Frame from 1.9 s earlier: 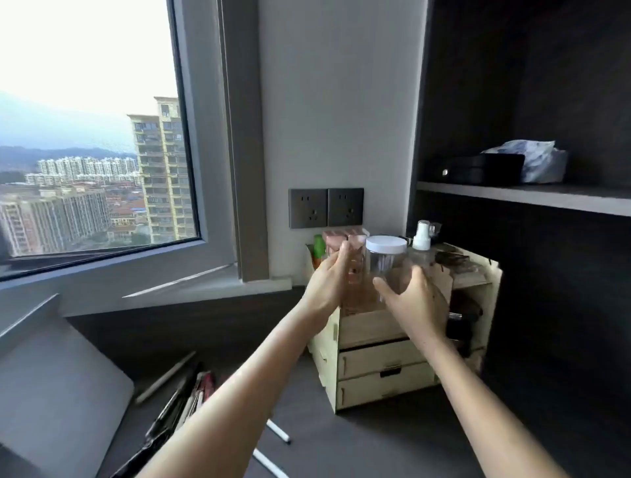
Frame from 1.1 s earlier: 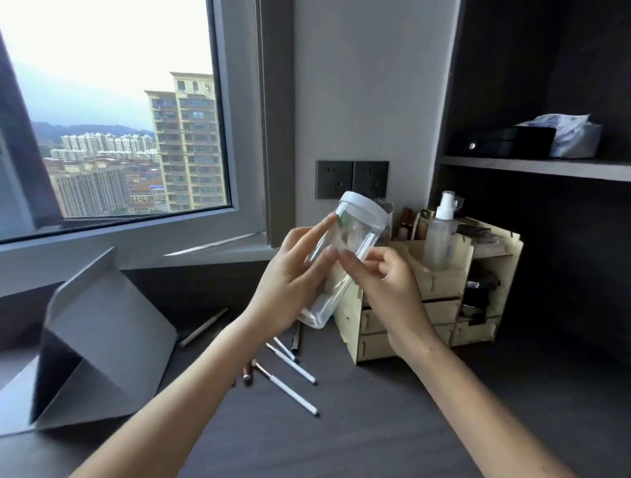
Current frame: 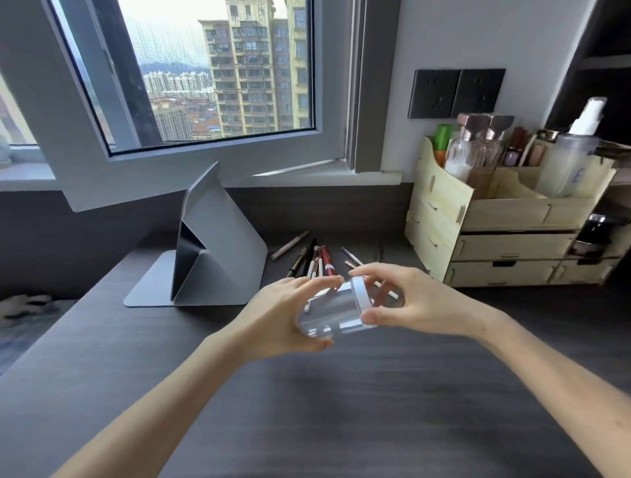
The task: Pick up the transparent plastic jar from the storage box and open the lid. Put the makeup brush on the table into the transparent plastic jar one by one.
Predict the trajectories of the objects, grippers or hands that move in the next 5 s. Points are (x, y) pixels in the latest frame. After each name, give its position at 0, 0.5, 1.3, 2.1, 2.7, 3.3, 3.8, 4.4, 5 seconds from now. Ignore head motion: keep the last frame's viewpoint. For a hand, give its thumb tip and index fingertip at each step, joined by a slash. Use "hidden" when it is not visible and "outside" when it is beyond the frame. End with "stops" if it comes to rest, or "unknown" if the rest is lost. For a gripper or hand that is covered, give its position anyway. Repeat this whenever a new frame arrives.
transparent plastic jar: (328, 311) (275, 273) (259, 259) (289, 281) (279, 272) (280, 270) (279, 274) (232, 258) (254, 259)
white round jar lid: (362, 302) (384, 340) (369, 343) stops
red makeup pen: (326, 261) (326, 261) (328, 268) (302, 274) (279, 280) (282, 279) (265, 269) (243, 256) (263, 264)
shiny silver makeup pen: (379, 253) (379, 253) (379, 253) (379, 253) (379, 253) (363, 216) (277, 290) (238, 275) (255, 277)
thick black makeup pen: (297, 263) (297, 263) hidden hidden hidden hidden hidden (273, 299) (353, 200)
left hand: (334, 342)/(345, 277) (299, 288)/(273, 246) (286, 280)/(246, 241) (295, 305)/(277, 252) (290, 296)/(264, 248) (293, 296)/(266, 249) (295, 298)/(267, 248) (261, 271)/(227, 239) (279, 283)/(242, 241)
right hand: (354, 315)/(342, 272) (386, 363)/(387, 329) (325, 257)/(332, 258) (309, 275)/(312, 271) (377, 237)/(381, 257) (354, 217)/(363, 208) (298, 269)/(297, 268) (291, 281)/(282, 280) (329, 218)/(342, 201)

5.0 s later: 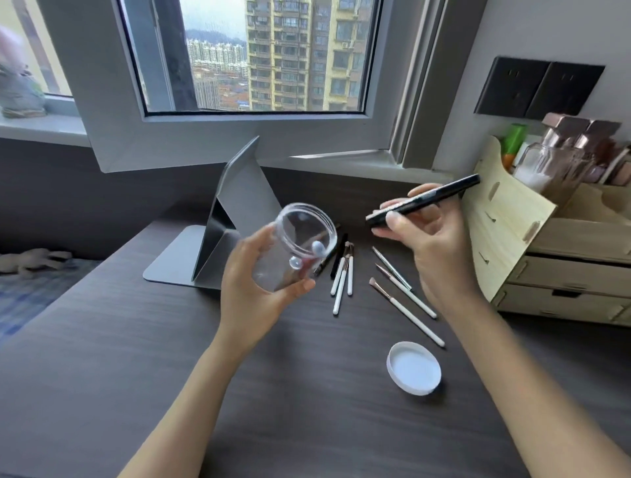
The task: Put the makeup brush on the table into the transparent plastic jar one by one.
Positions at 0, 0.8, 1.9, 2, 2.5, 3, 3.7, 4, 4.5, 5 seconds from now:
transparent plastic jar: (292, 251) (286, 248) (302, 254) (310, 261) (310, 265) (273, 249) (316, 268) (313, 270) (263, 244) (273, 245)
red makeup pen: (308, 261) (304, 253) (320, 260) (328, 268) (328, 273) (293, 248) (336, 276) (316, 264) (282, 242) (285, 249)
shiny silver makeup pen: (290, 271) (291, 267) (297, 277) (304, 284) (309, 287) (280, 266) (275, 264) (273, 262) stops
thick black makeup pen: (423, 200) hidden (289, 277) (294, 281) (295, 286) (269, 263) (299, 288) (299, 289) (258, 257) (261, 260)
slim black makeup pencil: (338, 256) (338, 256) (420, 211) (415, 215) (316, 265) hidden hidden hidden hidden hidden
slim silver-white makeup pencil: (391, 267) (391, 267) (391, 267) (391, 267) (388, 264) (385, 261) (362, 241) (319, 270) (267, 235) (267, 238)
left hand: (317, 282)/(281, 229) (311, 279)/(274, 230) (317, 284)/(286, 228) (321, 291)/(292, 233) (323, 294)/(298, 236) (302, 273)/(269, 233) (324, 299)/(300, 240) (325, 299)/(302, 242) (294, 261)/(254, 227) (303, 269)/(262, 229)
right hand: (385, 216)/(406, 200) (372, 229)/(360, 243) (394, 215)/(392, 213) (387, 218)/(381, 218) (340, 255)/(332, 251) (384, 258)/(391, 260) (367, 230)/(395, 204) (336, 260)/(333, 255) (329, 241)/(334, 243) (325, 243)/(323, 245)

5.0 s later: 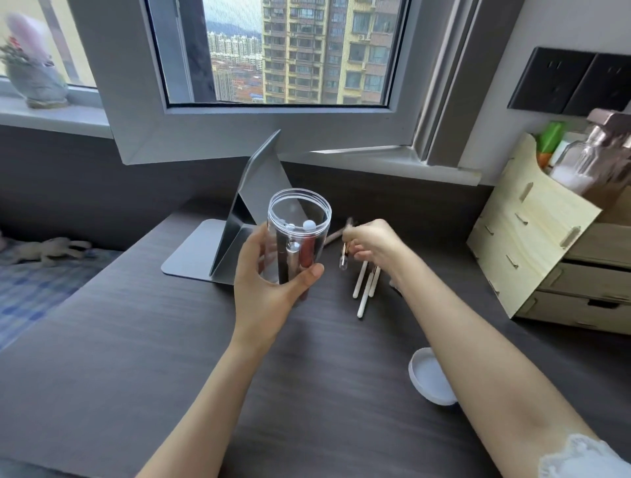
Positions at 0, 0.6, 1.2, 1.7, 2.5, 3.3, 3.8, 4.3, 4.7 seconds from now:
transparent plastic jar: (295, 243) (335, 267) (309, 246) (293, 240) (352, 287) (335, 268) (344, 276) (342, 276) (339, 272)
red makeup pen: (307, 248) (354, 277) (326, 255) (310, 246) (374, 299) (352, 273) (365, 284) (365, 283) (360, 281)
shiny silver makeup pen: (293, 262) (330, 289) (309, 268) (295, 262) hidden hidden hidden hidden hidden
thick black makeup pen: (282, 258) (318, 288) (298, 266) (283, 257) (333, 303) (320, 287) (326, 297) (322, 294) (318, 291)
slim silver-white makeup pencil: (290, 237) (302, 241) (314, 245) (292, 236) hidden hidden hidden hidden hidden
brown and gold makeup pen: (345, 244) (386, 235) (332, 233) hidden hidden hidden hidden hidden hidden
beige makeup pencil: (334, 236) hidden hidden (327, 243) (397, 271) (337, 267) (346, 271) (342, 270) (337, 267)
long white makeup brush: (435, 318) (435, 318) (435, 318) (435, 318) (435, 318) (403, 289) (488, 231) (344, 279) (340, 275)
fine-tipped white makeup brush: (444, 298) (444, 298) (444, 298) (444, 298) (444, 298) (444, 298) (444, 298) (444, 298) (398, 279)
left hand: (325, 269)/(283, 226) (350, 299)/(322, 235) (333, 279)/(298, 226) (320, 268)/(282, 224) (361, 317)/(343, 253) (349, 299)/(320, 242) (355, 309)/(334, 246) (353, 306)/(330, 245) (351, 303)/(326, 243)
right hand: (345, 241)/(343, 244) (380, 245)/(381, 236) (387, 215)/(380, 223) (335, 236)/(332, 236) (445, 278)/(405, 254) (399, 282)/(399, 270) (533, 209)/(566, 195) (424, 252)/(404, 240) (392, 278)/(398, 262)

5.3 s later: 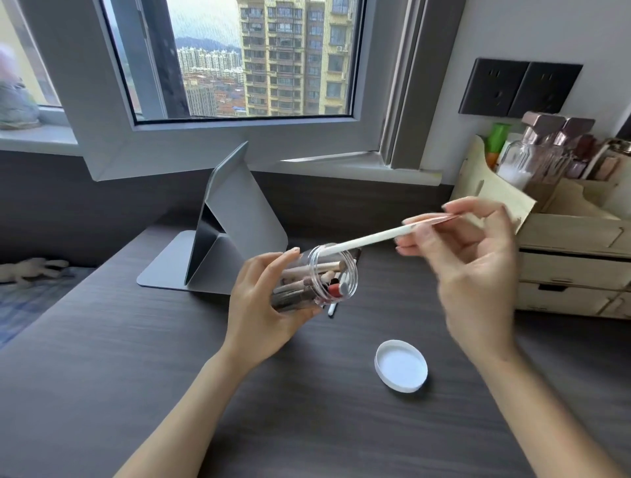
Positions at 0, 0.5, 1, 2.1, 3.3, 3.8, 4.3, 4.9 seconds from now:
transparent plastic jar: (311, 282) (311, 287) (280, 259) (311, 281) (291, 264) (299, 270) (286, 261) (285, 259)
red makeup pen: (332, 291) (315, 278) (298, 265) (332, 290) (311, 269) (317, 276) (306, 267) (304, 265)
fine-tipped white makeup brush: (389, 234) (324, 279) (275, 246) hidden hidden hidden hidden hidden
dark-tipped white makeup brush: hidden hidden (350, 272) (320, 269) hidden hidden hidden hidden
white makeup brush with rose-gold ferrule: (337, 292) (337, 292) (337, 292) hidden (383, 280) (330, 243) (286, 256) hidden
round-tipped white makeup brush: (332, 283) (332, 283) (332, 283) (332, 283) (332, 283) (332, 283) (332, 283) (351, 277)
left hand: (323, 303)/(299, 249) (327, 310)/(304, 254) (305, 286)/(267, 236) (321, 308)/(297, 250) (306, 292)/(275, 240) (312, 297)/(284, 244) (306, 288)/(273, 239) (302, 288)/(269, 240)
right hand: (417, 224)/(446, 210) (339, 269)/(331, 271) (359, 272)/(349, 262) (368, 269)/(338, 253) (381, 260)/(379, 261) (352, 227)/(348, 208) (359, 230)/(349, 234) (352, 268)/(350, 273)

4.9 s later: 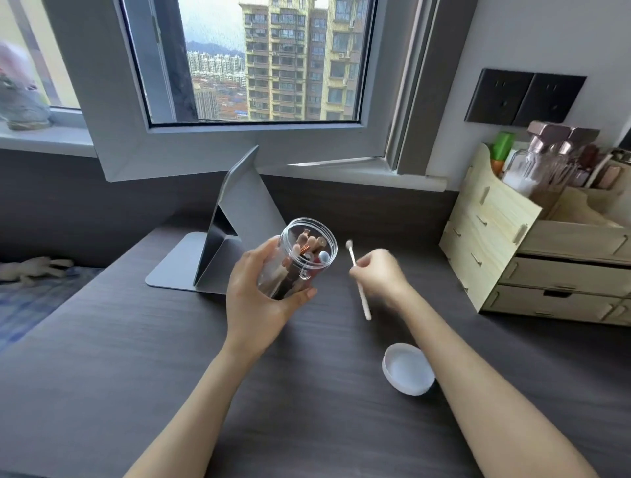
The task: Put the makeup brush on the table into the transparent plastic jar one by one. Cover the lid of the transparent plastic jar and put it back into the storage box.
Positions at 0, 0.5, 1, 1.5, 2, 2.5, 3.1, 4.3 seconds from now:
transparent plastic jar: (296, 261) (319, 280) (311, 268) (319, 296) (348, 317) (349, 323) (359, 323) outside
white round jar lid: (408, 369) (408, 369) (408, 369) (402, 279) (371, 244) (381, 264) (399, 279) outside
red makeup pen: (314, 267) (343, 288) (325, 280) (325, 299) (359, 326) (360, 332) (367, 339) hidden
round-tipped white makeup brush: (359, 280) (345, 242) (306, 255) (310, 280) hidden hidden hidden hidden
left hand: (313, 290)/(280, 242) (335, 312)/(311, 252) (329, 303)/(305, 252) (337, 310)/(321, 269) (368, 325)/(363, 281) (378, 331)/(365, 287) (382, 347)/(365, 287) (558, 205)/(597, 151)
right hand: (359, 271)/(358, 276) (350, 237)/(344, 239) (378, 294)/(373, 291) (388, 280)/(403, 259) (376, 247)/(396, 253) (369, 266)/(381, 250) (371, 285)/(352, 236) outside

